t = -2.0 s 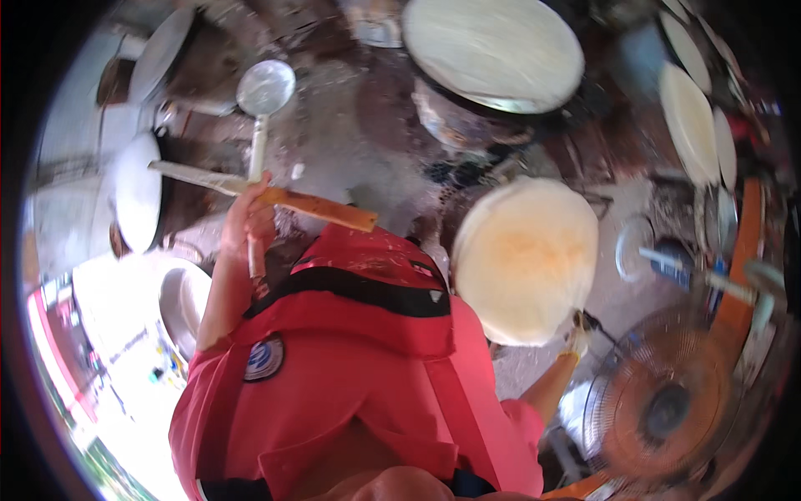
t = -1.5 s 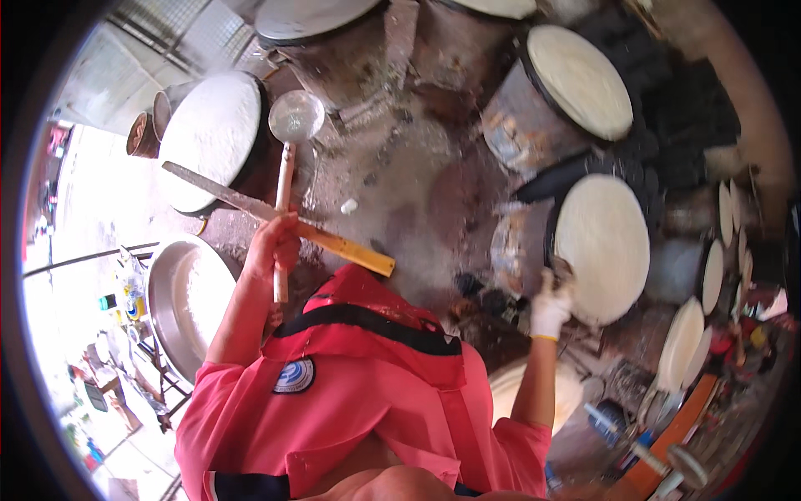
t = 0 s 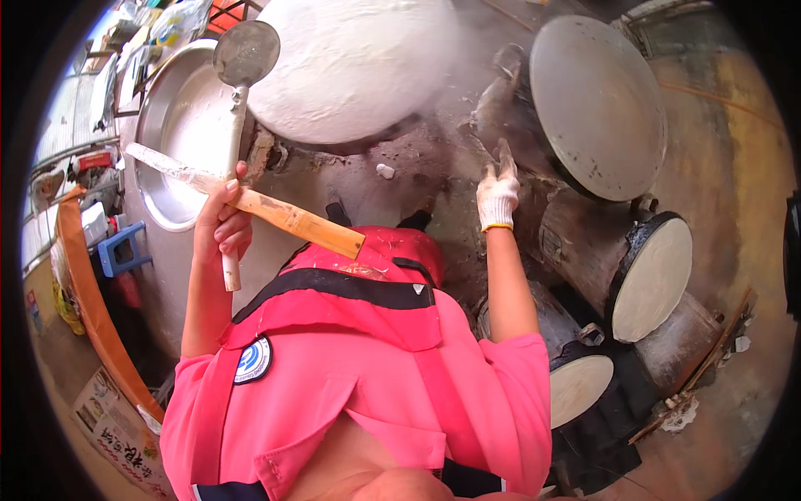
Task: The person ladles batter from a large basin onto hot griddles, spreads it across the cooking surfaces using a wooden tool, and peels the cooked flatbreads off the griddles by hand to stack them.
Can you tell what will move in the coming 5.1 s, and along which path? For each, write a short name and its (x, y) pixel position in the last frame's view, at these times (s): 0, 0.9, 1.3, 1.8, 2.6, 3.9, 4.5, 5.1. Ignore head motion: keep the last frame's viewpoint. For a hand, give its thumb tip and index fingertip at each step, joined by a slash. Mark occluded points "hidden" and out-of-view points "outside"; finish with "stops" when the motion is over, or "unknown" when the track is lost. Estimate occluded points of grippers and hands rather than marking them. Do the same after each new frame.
metal ladle with pale handle: (237, 125) (139, 177) (150, 166) (143, 167) (149, 187) (156, 175) (162, 175) (154, 172)
long flat wooden spreader: (244, 199) (149, 213) (154, 200) (150, 202) (159, 221) (160, 213) stops
left hand: (227, 182)/(239, 166) (147, 208)/(150, 199) (153, 195)/(157, 187) (149, 196)/(152, 189) (156, 218)/(160, 208) (159, 209)/(163, 201) (162, 209)/(167, 201) (158, 204)/(162, 196)
right hand: (490, 167)/(504, 145) (343, 214)/(351, 203) (360, 242)/(370, 233) (357, 225)/(367, 215) (346, 226)/(357, 216) (356, 251)/(364, 241) (365, 265)/(374, 257) (371, 263)/(379, 253)

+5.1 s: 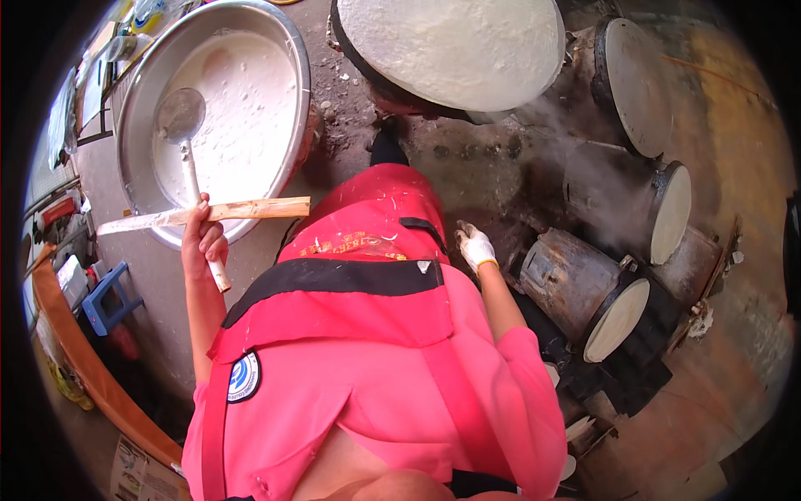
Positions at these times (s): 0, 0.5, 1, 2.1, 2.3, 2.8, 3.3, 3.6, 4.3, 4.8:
metal ladle with pale handle: (189, 163) (185, 172) hidden (181, 173) (181, 167) (176, 189) (196, 189) (242, 159) (226, 125) (89, 212)
long flat wooden spreader: (204, 213) (201, 219) hidden (203, 225) (200, 221) (193, 234) (203, 164) (239, 116) (275, 135) (225, 156)
right hand: (460, 234)/(460, 223) (461, 242)/(461, 232) (465, 237)/(468, 231) (468, 239)/(469, 228) (464, 236)/(465, 226) (403, 184)/(400, 169) (260, 185)/(250, 159) (294, 158)/(292, 137) (349, 179)/(336, 156) (387, 206)/(347, 163)

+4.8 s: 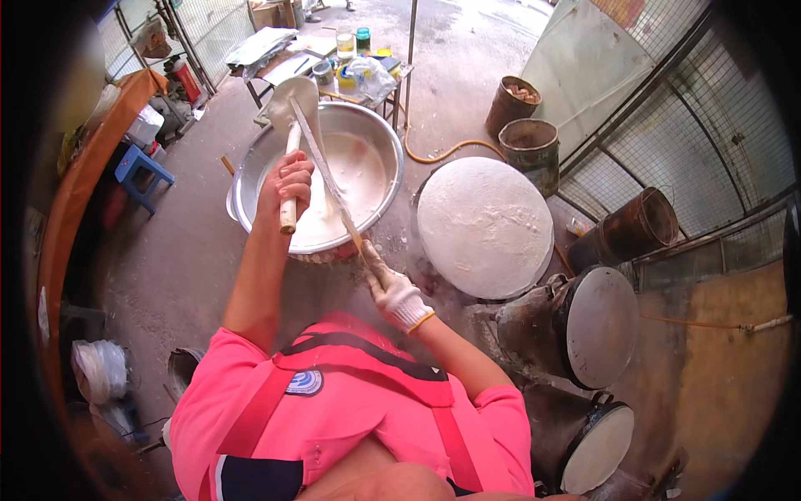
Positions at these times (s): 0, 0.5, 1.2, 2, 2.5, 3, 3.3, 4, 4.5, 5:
metal ladle with pale handle: (293, 138) (255, 122) (326, 170) (634, 354) (630, 326) (649, 301) (636, 276) (610, 255) (607, 266) (587, 278)
long flat wooden spreader: (334, 190) (414, 137) (451, 223) (612, 387) (610, 367) (619, 332) (616, 366) (614, 355) (615, 335) (617, 345)
left hand: (293, 151)/(296, 154) (261, 142)/(255, 151) (315, 192)/(309, 194) (620, 361)/(618, 360) (608, 328)/(613, 317) (630, 316)/(627, 315) (612, 300)/(612, 297) (588, 285)/(587, 280) (589, 300)/(586, 294) (574, 314)/(569, 306)
right hand: (369, 276)/(370, 241) (388, 249)/(401, 226) (418, 298)/(425, 287) (569, 412)/(564, 408) (577, 390)/(576, 383) (600, 346)/(598, 342) (585, 376)/(587, 372) (592, 364)/(590, 361) (600, 368)/(598, 362) (608, 379)/(608, 369)

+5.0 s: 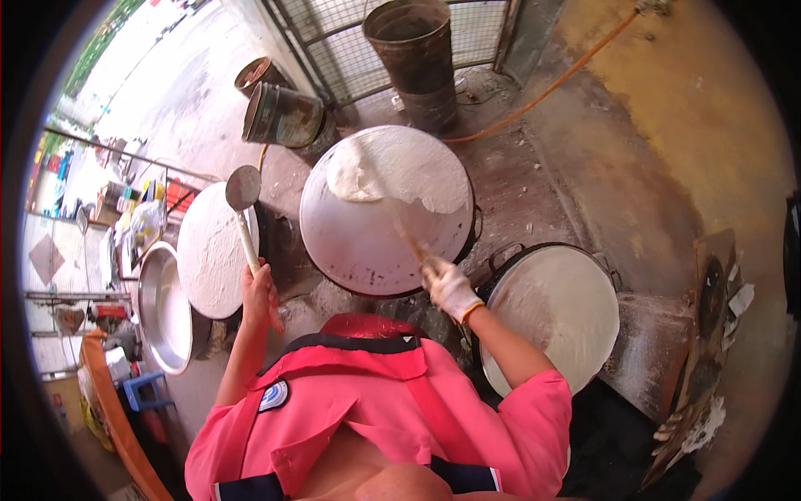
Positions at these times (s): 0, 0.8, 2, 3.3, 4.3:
metal ladle with pale handle: (244, 228) (233, 247) (240, 252) (197, 295) (229, 299)
long flat wooden spreader: (397, 217) (378, 228) (406, 281) (343, 297) (402, 313)
left hand: (267, 265)/(265, 260) (264, 274)/(260, 272) (266, 282)/(262, 279) (213, 324)/(214, 318) (249, 338)/(249, 330)
right hand: (425, 265)/(422, 250) (436, 264)/(425, 247) (489, 319)/(476, 306) (355, 365)/(360, 334) (423, 374)/(431, 355)

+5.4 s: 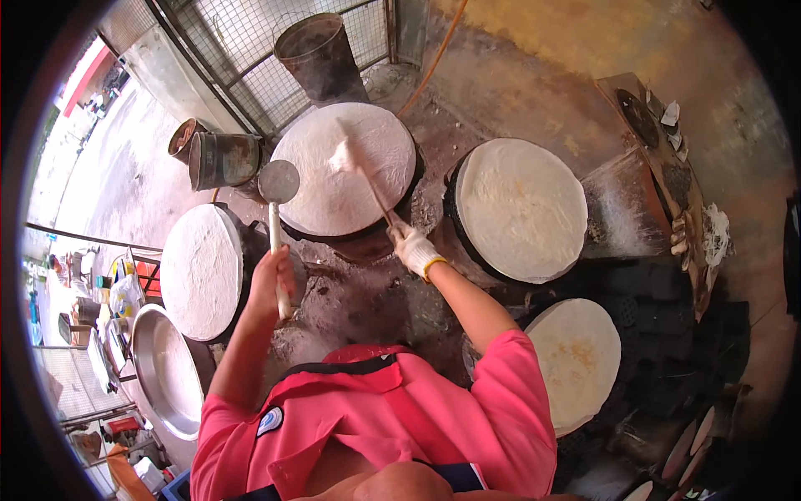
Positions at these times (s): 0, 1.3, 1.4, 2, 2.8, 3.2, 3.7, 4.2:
metal ladle with pale handle: (275, 223) (224, 270) (226, 283) (203, 339) (386, 391) (406, 403) (372, 429) (346, 458)
long flat wooden spreader: (372, 185) (360, 201) (340, 216) (338, 301) (351, 405) (372, 419) (335, 434) (312, 458)
round flatbread with browned centre: (573, 363) (573, 363) (573, 363) (573, 363) (567, 374) (636, 397) outside outside
left hand: (283, 248)/(283, 252) (230, 300)/(233, 295) (233, 306)/(235, 303) (213, 387)/(217, 380) (353, 398)/(361, 407) (373, 412)/(383, 420) (336, 427)/(347, 437) (315, 453)/(323, 464)
right hand: (396, 231)/(395, 220) (370, 259)/(373, 241) (365, 272)/(366, 251) (337, 360)/(348, 345) (515, 424)/(538, 416) (613, 470)/(624, 467) outside outside

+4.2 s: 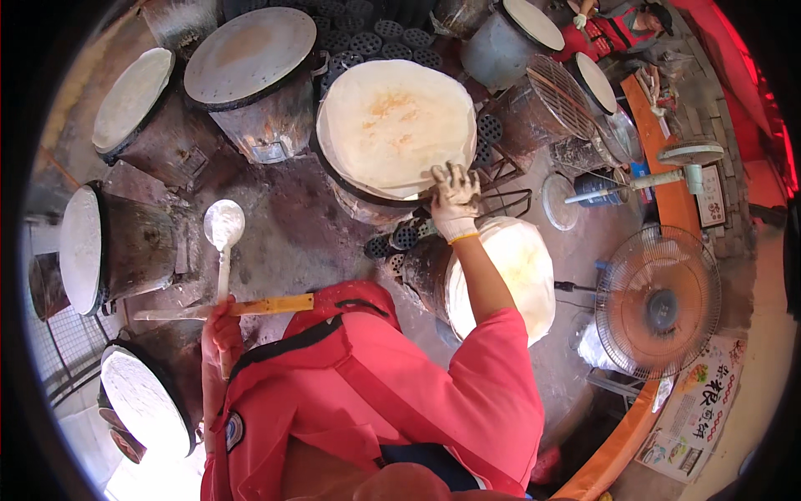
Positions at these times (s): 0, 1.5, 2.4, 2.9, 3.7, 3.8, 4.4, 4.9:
metal ladle with pale handle: (224, 266) (333, 337) (302, 463) outside (283, 490) (278, 494) outside outside
long flat wooden spreader: (224, 309) (331, 374) (310, 490) (275, 493) (287, 476) (287, 477) outside outside
round flatbread with browned centre: (397, 128) (496, 279) (497, 288) stops
left hand: (221, 304)/(229, 297) (323, 368)/(339, 364) (326, 466)/(328, 468) outside (288, 485)/(295, 490) (283, 489)/(292, 495) outside outside
right hand: (436, 191)/(434, 168) (548, 317)/(548, 322) (353, 464)/(325, 456) (307, 483)/(288, 477) (314, 468)/(305, 460) (314, 469)/(303, 462) outside (278, 498)/(265, 491)

